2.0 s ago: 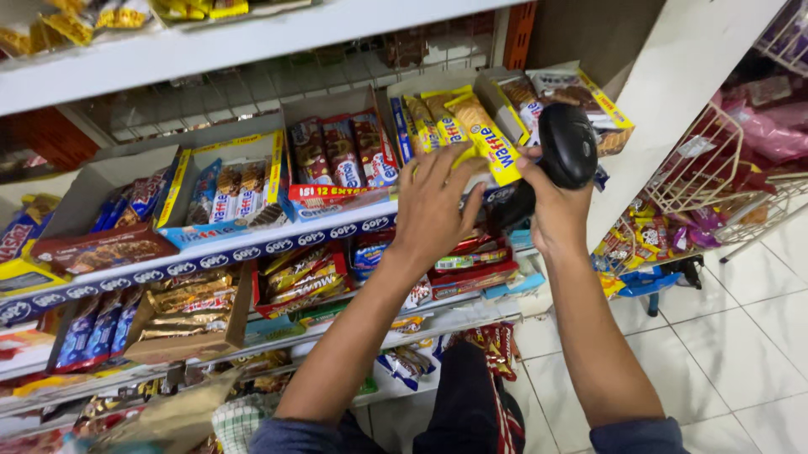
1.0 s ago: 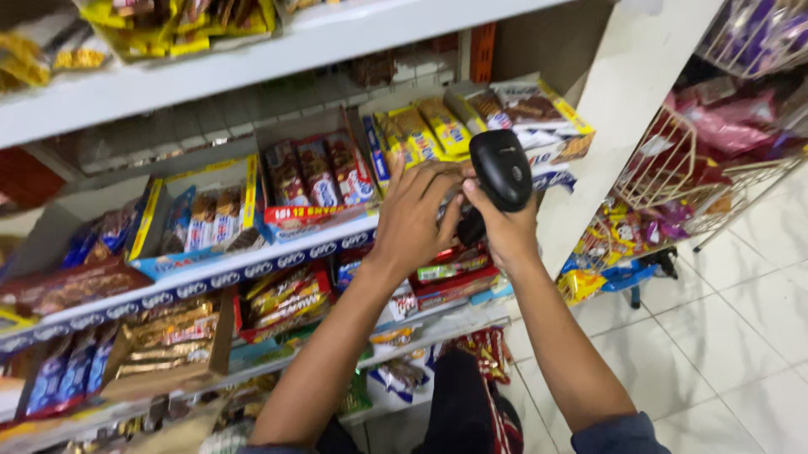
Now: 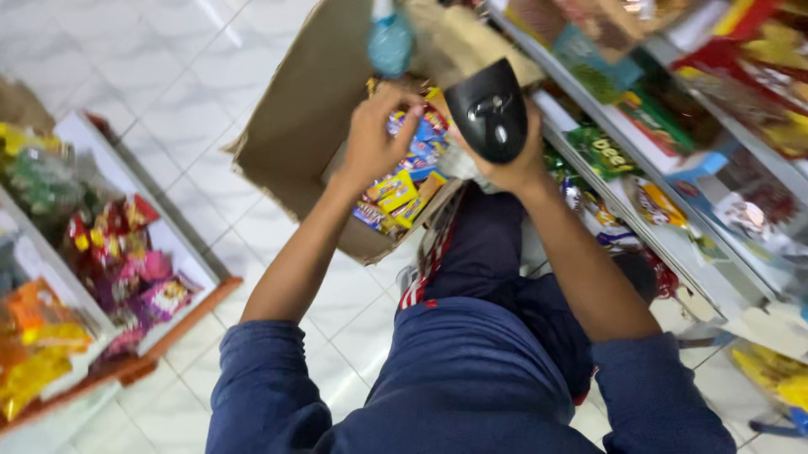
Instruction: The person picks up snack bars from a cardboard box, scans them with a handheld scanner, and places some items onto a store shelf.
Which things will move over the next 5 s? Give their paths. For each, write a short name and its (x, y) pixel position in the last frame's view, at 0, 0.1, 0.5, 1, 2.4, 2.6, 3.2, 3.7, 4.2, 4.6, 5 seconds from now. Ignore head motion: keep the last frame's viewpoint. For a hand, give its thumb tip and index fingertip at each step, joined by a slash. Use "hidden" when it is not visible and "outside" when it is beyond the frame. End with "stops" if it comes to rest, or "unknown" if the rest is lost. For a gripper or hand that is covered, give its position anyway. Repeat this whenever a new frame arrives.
black handheld barcode scanner: (487, 111) (444, 93) (405, 120) (414, 128) (412, 88) (399, 104) (457, 134) (482, 156) (502, 160) (529, 160) (553, 139)
yellow Waffle bar: (394, 192) (394, 192) (394, 192) (398, 179) (336, 143) (327, 148) (349, 146) (376, 143) (398, 138) (406, 139) (427, 159)
yellow Waffle bar: hidden hidden hidden hidden (369, 123) (368, 127) (416, 152) (432, 164) (457, 155) (463, 164) (471, 185)
left hand: (418, 111)/(417, 107) (377, 106)/(373, 99) (389, 150)/(381, 136) (402, 188)/(409, 168) (355, 107)/(347, 100) (348, 115)/(342, 110) (334, 97)/(372, 95) (399, 109)/(400, 81) (435, 147)/(445, 141) (455, 159)/(454, 153) (469, 190)/(464, 169)
right hand: (456, 138)/(499, 94) (423, 122)/(452, 74) (428, 131)/(407, 110) (437, 138)/(423, 130) (398, 117)/(404, 108) (390, 139)/(393, 114) (428, 175)/(436, 127) (447, 187)/(464, 146) (457, 179)/(476, 145) (486, 174)/(507, 148) (500, 155)/(525, 132)

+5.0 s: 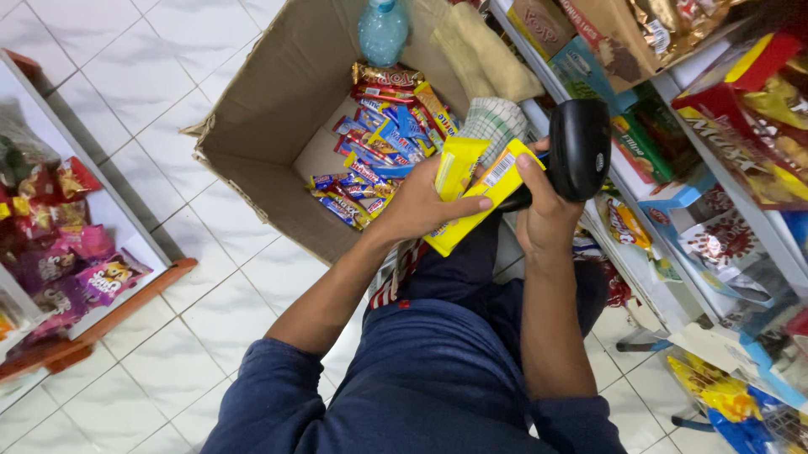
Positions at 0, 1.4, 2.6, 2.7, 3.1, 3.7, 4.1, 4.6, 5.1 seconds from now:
black handheld barcode scanner: (579, 150) (573, 182) (563, 184) (566, 180) (551, 182) (528, 205) (539, 189) (523, 160) (535, 185)
yellow Waffle bar: (454, 174) (442, 162) (443, 166) (445, 163) (441, 161) (437, 157) (433, 154) (418, 142) (480, 131)
yellow Waffle bar: (486, 195) (515, 175) (474, 162) (474, 161) (480, 163) (454, 161) (444, 173) (432, 185) (464, 192)
green and white checkered cloth: (494, 126) (494, 126) (494, 126) (494, 126) (494, 126) (494, 126) (494, 126) (484, 156) (498, 175)
left hand: (485, 202)/(477, 177) (448, 142)/(476, 152) (481, 182)/(484, 172) (484, 177)/(488, 167) (486, 175)/(490, 167) (472, 167)/(470, 147) (452, 156)/(460, 153) (433, 155)/(439, 160) (476, 156)/(468, 170)
right hand: (520, 164)/(548, 141) (513, 196)/(546, 165) (514, 188)/(529, 176) (517, 181)/(531, 171) (508, 185)/(524, 175) (495, 226)/(502, 216) (502, 199)/(514, 184) (478, 168)/(500, 152) (492, 204)/(519, 175)

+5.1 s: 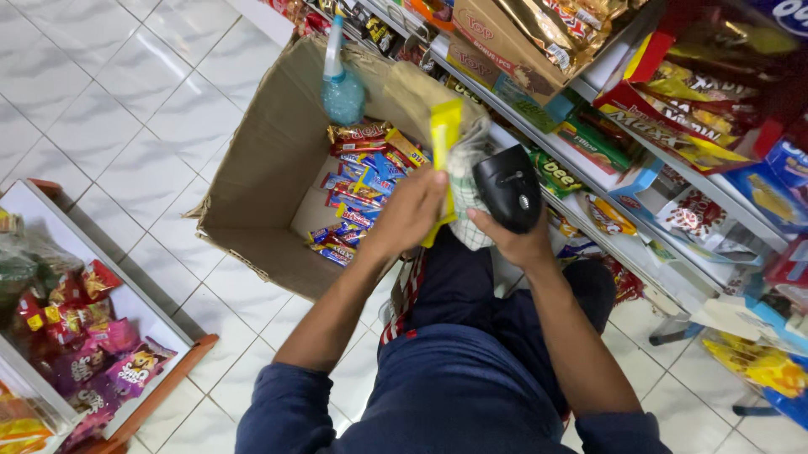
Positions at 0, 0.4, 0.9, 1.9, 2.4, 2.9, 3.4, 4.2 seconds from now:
black handheld barcode scanner: (508, 189) (505, 182) (494, 188) (499, 184) (504, 167) (561, 187) (655, 213) (652, 251)
yellow Waffle bar: (443, 154) (444, 160) (411, 170) (407, 150) (401, 150) (454, 151) (548, 191) (566, 193)
yellow Waffle bar: (443, 212) (442, 216) (429, 176) (440, 177) (440, 179) (489, 194) (577, 227) (608, 235)
green and white checkered cloth: (468, 189) (470, 181) (444, 204) (458, 174) (464, 179) (456, 169) (448, 160) (448, 160)
left hand: (445, 177)/(442, 191) (452, 182)/(456, 187) (432, 194)/(435, 177) (439, 179)/(416, 142) (434, 175)/(429, 163) (482, 199)/(479, 183) (546, 242)/(551, 214) (577, 239)/(576, 217)
right hand: (473, 215)/(491, 183) (470, 207)/(486, 185) (462, 214)/(477, 174) (469, 204)/(481, 179) (474, 185)/(488, 169) (518, 197)/(536, 171) (601, 205)/(626, 195) (604, 248)/(627, 231)

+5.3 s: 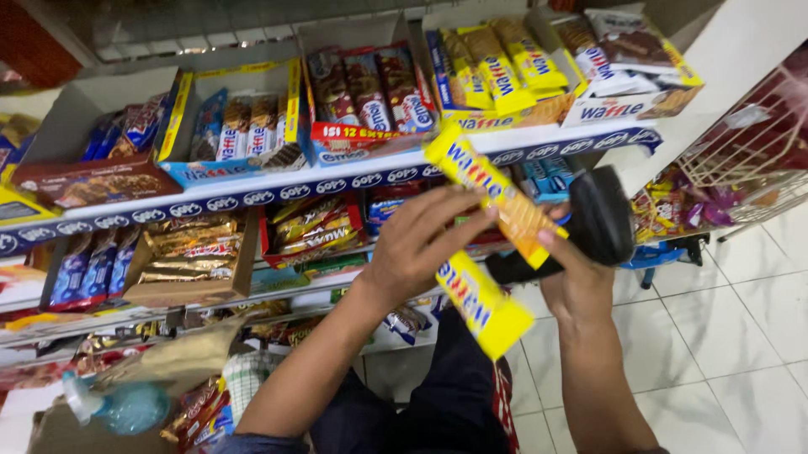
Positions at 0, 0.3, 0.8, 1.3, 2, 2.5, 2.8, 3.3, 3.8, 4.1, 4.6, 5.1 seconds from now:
black handheld barcode scanner: (601, 216) (650, 136) (613, 89) (590, 76) (640, 79) (614, 87) (636, 123) (534, 224) (471, 272) (518, 236) (541, 232) (601, 203)
yellow Waffle bar: (480, 300) (517, 175) (523, 140) (512, 143) (536, 150) (527, 148) (532, 131) (412, 195) (395, 223) (405, 223) (416, 242) (520, 189)
yellow Waffle bar: (495, 193) (557, 102) (546, 65) (528, 69) (519, 52) (519, 73) stops
left hand: (469, 235)/(491, 209) (478, 163)/(504, 123) (483, 136)/(492, 99) (478, 136)/(474, 119) (485, 145)/(536, 99) (477, 155)/(511, 111) (539, 176)/(531, 146) (424, 208)/(421, 187) (398, 225)/(390, 205) (401, 228)/(400, 217) (454, 248)/(431, 227) (495, 176)/(523, 157)
right hand: (541, 239)/(563, 213) (587, 147)/(622, 125) (551, 114)/(576, 89) (540, 111)/(557, 82) (584, 108)/(602, 68) (573, 116)/(586, 89) (583, 150)/(598, 110) (500, 256)/(503, 231) (447, 292)/(449, 276) (473, 250)/(489, 229) (487, 237)/(508, 224) (554, 230)/(562, 194)

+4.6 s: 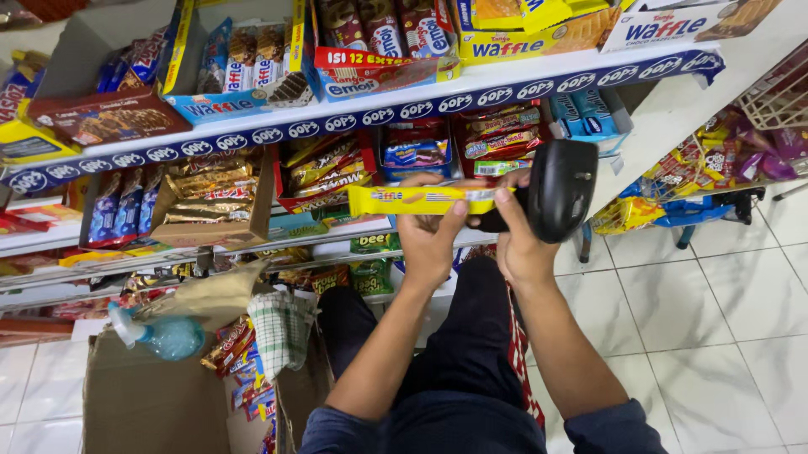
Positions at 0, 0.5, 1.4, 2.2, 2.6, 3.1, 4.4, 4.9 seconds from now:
black handheld barcode scanner: (562, 189) (633, 156) (624, 10) (322, 259) (194, 363) (243, 374) (224, 370) (233, 373)
yellow Waffle bar: (423, 199) (537, 140) outside hidden hidden hidden hidden hidden
left hand: (464, 206)/(440, 183) (511, 124)/(543, 102) (527, 80)/(524, 26) (291, 310)/(274, 290) (186, 404)/(177, 399) (259, 381)/(249, 373) (252, 375)/(235, 369) (268, 366)/(263, 355)
right hand: (500, 194)/(525, 180) (574, 188)/(588, 145) (566, 50)/(579, 28) (307, 296)/(291, 268) (203, 402)/(195, 374) (263, 356)/(248, 364) (236, 358)/(223, 361) (246, 360)/(234, 367)

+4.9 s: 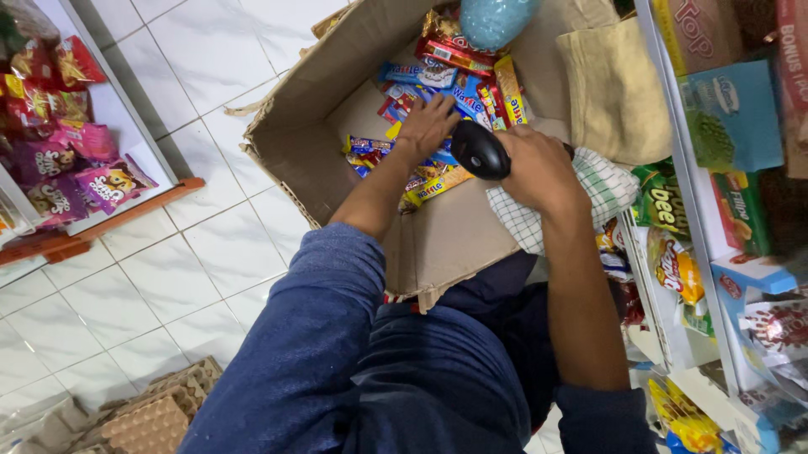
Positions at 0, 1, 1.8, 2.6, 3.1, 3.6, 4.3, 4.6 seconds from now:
black handheld barcode scanner: (480, 150) (485, 117) (615, 215) (596, 244) (580, 248) (613, 261) (554, 263) (553, 237)
green and white checkered cloth: (583, 194) (583, 194) (552, 206) (546, 229) (528, 226) (556, 219) (545, 212) (526, 198)
bunch of blue and yellow snack bars: hidden hidden (503, 165) (511, 187) (504, 180) (495, 162) (516, 159) (512, 157)
left hand: (445, 130)/(456, 116) (441, 154)/(445, 128) (506, 203)/(510, 176) (511, 215)/(518, 193) (511, 215)/(510, 188) (501, 202)/(512, 166) (502, 197)/(514, 180) (494, 191)/(498, 175)
right hand: (502, 165)/(489, 148) (497, 131)/(503, 96) (559, 215)/(598, 202) (537, 247)/(578, 208) (523, 244)/(562, 212) (546, 234)/(597, 222) (517, 236)/(568, 220) (514, 237)/(566, 210)

